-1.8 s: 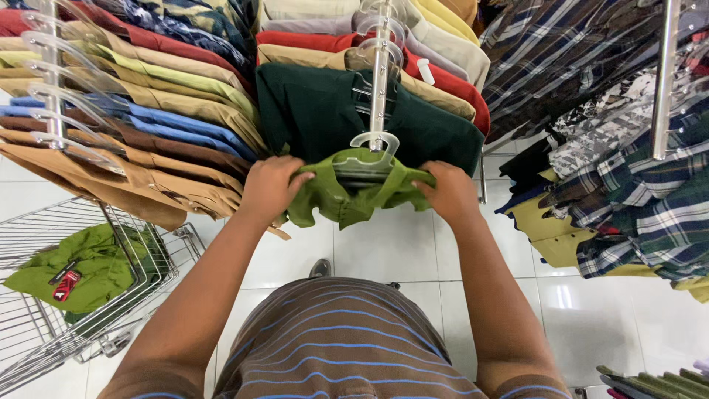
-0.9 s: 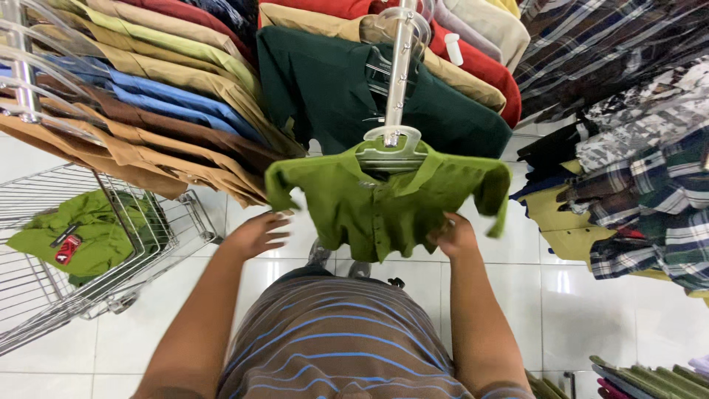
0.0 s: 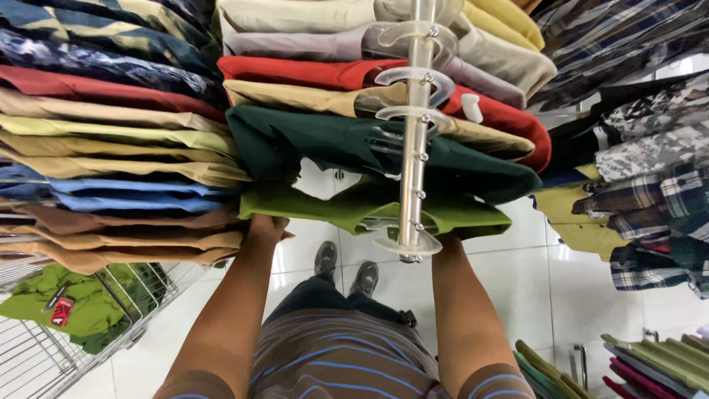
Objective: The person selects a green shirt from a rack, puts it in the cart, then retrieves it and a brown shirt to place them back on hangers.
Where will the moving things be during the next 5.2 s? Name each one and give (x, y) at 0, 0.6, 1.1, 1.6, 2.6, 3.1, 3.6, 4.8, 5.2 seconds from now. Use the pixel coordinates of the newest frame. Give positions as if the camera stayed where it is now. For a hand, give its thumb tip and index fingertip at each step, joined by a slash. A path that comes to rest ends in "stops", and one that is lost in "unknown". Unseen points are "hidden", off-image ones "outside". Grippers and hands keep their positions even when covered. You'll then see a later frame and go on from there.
green button-up shirt on hanger: (366, 211) (355, 216) (348, 245) (357, 257) (378, 282) (364, 259) (377, 259) (384, 245) (383, 208)
left hand: (297, 221)/(293, 212) (259, 221)/(268, 219) (257, 285)/(272, 265) (270, 331)/(278, 329) (287, 368)/(293, 368) (294, 374)/(287, 371) (286, 357)/(267, 351) (298, 241)/(305, 236) (309, 202)/(308, 203)
right hand: (410, 196)/(414, 182) (417, 204)/(424, 192) (390, 211)/(402, 201) (449, 272)/(445, 275) (472, 328)/(473, 332) (468, 346)/(477, 354) (476, 286)/(476, 265) (494, 240)/(494, 229) (496, 200)/(494, 198)

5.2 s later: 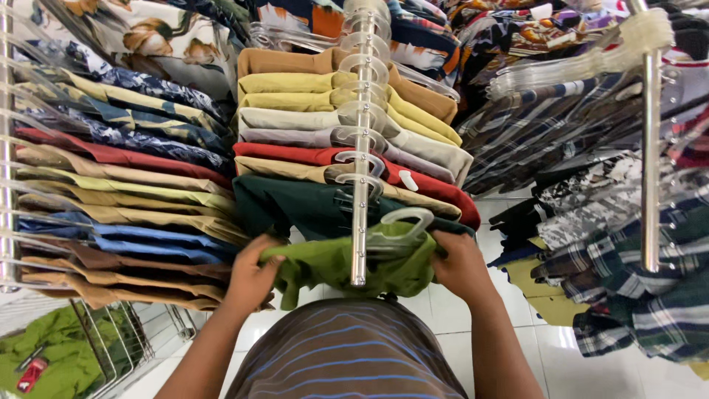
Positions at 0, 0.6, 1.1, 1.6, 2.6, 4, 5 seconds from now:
green button-up shirt on hanger: (349, 266) (323, 238) (349, 250) (361, 235) stops
clear plastic hanger: hidden hidden hidden hidden (368, 59) (542, 146) (348, 275)
left hand: (282, 253)/(282, 254) (254, 241)/(254, 241) (253, 302)/(248, 302) (227, 350)/(227, 353) (389, 97)/(388, 64) (390, 101)/(389, 60) (267, 290)/(268, 281)
right hand: (434, 255)/(431, 253) (405, 232)/(408, 216) (436, 274)/(446, 270) (491, 345)/(502, 333) (443, 91)/(442, 77) (636, 193)/(642, 185) (419, 297)/(417, 290)

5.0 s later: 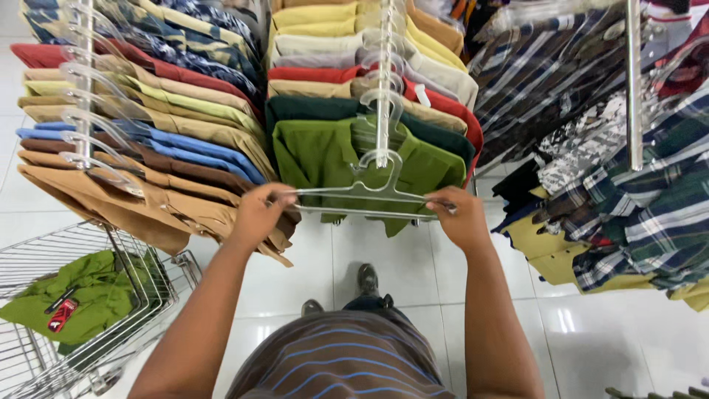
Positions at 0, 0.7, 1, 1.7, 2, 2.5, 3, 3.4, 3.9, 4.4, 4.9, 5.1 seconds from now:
green button-up shirt: (72, 297) (72, 297) (72, 297) (72, 297) (88, 302) (67, 301) (52, 270) (51, 232) (193, 272) (301, 259) (438, 257) (447, 258)
clear plastic hanger: (363, 197) (381, 158) stops
left hand: (295, 195)/(295, 189) (254, 380)/(255, 384) (198, 362)/(204, 357) (155, 345)/(152, 353) (124, 353)/(135, 356) (100, 355)/(116, 357) (111, 356)/(124, 353) (120, 341)/(121, 340) (176, 260)/(215, 286) (304, 254)/(338, 253) (413, 252)/(429, 230) (429, 244)/(445, 226)
right hand: (429, 201)/(428, 193) (355, 276)/(351, 280) (301, 285)/(296, 290) (118, 304)/(112, 308) (144, 315)/(118, 307) (97, 316)/(105, 317) (55, 236)/(46, 250) (134, 210)/(120, 220) (230, 314)/(229, 310) (338, 354)/(322, 346) (452, 288)/(459, 242) (457, 292)/(457, 252)

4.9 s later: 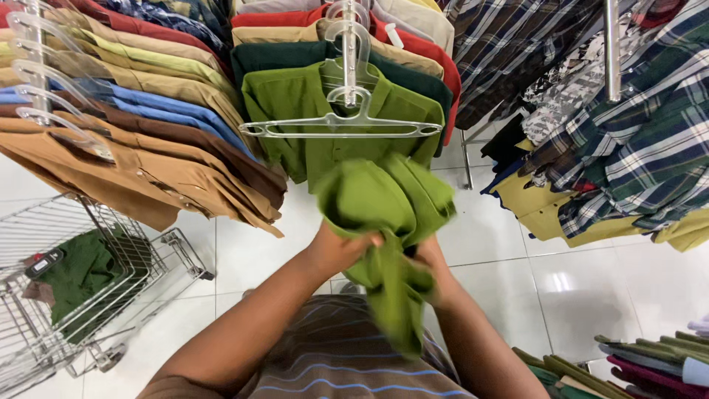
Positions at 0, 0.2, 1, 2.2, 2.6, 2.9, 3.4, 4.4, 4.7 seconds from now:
green button-up shirt: (385, 227) (395, 227) (387, 225) (382, 215) (367, 212) (370, 220) (372, 201) (363, 228) (332, 226)
left hand: (355, 224)/(371, 200) (370, 214)/(384, 195) (347, 174)/(360, 170) (375, 221)/(358, 152) (355, 194)/(379, 161) (279, 191)/(292, 171) (379, 215)/(407, 180) (289, 209)/(301, 187) (276, 235)/(303, 207)
right hand: (404, 257)/(410, 212) (408, 261)/(408, 222) (463, 270)/(438, 270) (383, 193)/(375, 182) (384, 231)/(388, 214) (448, 199)/(446, 193) (400, 226)/(419, 176) (425, 213)/(408, 199) (385, 204)/(370, 191)

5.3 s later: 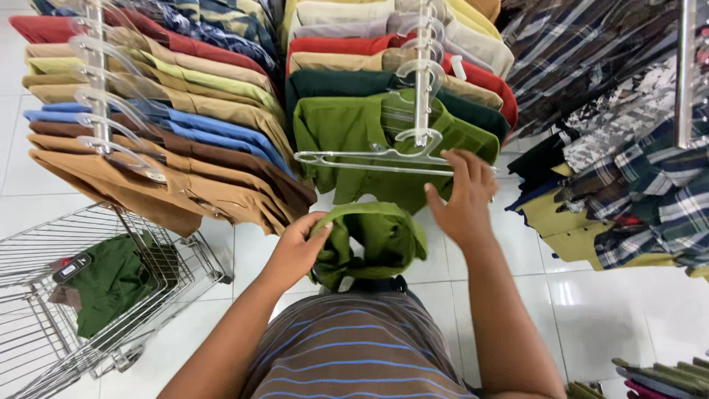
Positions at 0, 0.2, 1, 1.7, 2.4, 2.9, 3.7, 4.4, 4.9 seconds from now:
green button-up shirt: (368, 242) (339, 235) (300, 221) (361, 224) (372, 230) (363, 235) (399, 213) (396, 188) (382, 183)
clear plastic hanger: (390, 158) (392, 164) (378, 233) (412, 224) (383, 219) (390, 233) (414, 178) (403, 169) (404, 162)
left hand: (324, 226)/(338, 216) (311, 213)/(322, 206) (358, 234)/(364, 214) (348, 208)/(333, 201) (307, 210)/(312, 209) (301, 212)/(307, 213) (347, 177)/(340, 176) (257, 202)/(254, 189) (381, 195)/(355, 207)
right hand: (428, 188)/(438, 158) (429, 169)/(436, 159) (402, 242)/(400, 239) (412, 242)/(440, 244) (418, 272)/(428, 247) (453, 247)/(451, 247) (460, 185)/(464, 173) (519, 180)/(522, 169) (384, 207)/(396, 210)

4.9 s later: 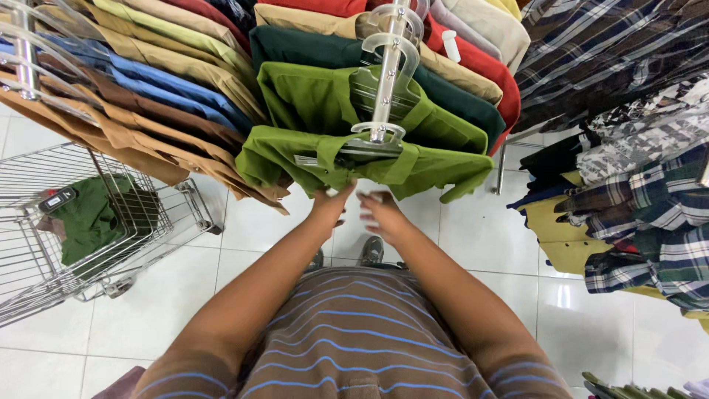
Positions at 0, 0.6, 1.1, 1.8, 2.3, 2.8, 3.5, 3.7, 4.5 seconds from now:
green button-up shirt: (360, 166) (358, 178) (362, 182) (358, 179) stops
left hand: (354, 180)/(330, 188) (341, 196)/(328, 208) (350, 223)/(353, 221) (355, 228)/(353, 230) (355, 221)/(355, 223) (357, 223)/(359, 222) (358, 228)/(363, 222) (354, 223)/(359, 221) (346, 218)/(349, 222)
right hand: (358, 193)/(376, 196) (367, 206)/(374, 191) (366, 222)/(364, 221) (369, 221)/(365, 225) (374, 224)/(372, 229) (368, 226)/(367, 226) (365, 224)/(368, 225) (361, 225)/(364, 227) (364, 219)/(363, 220)

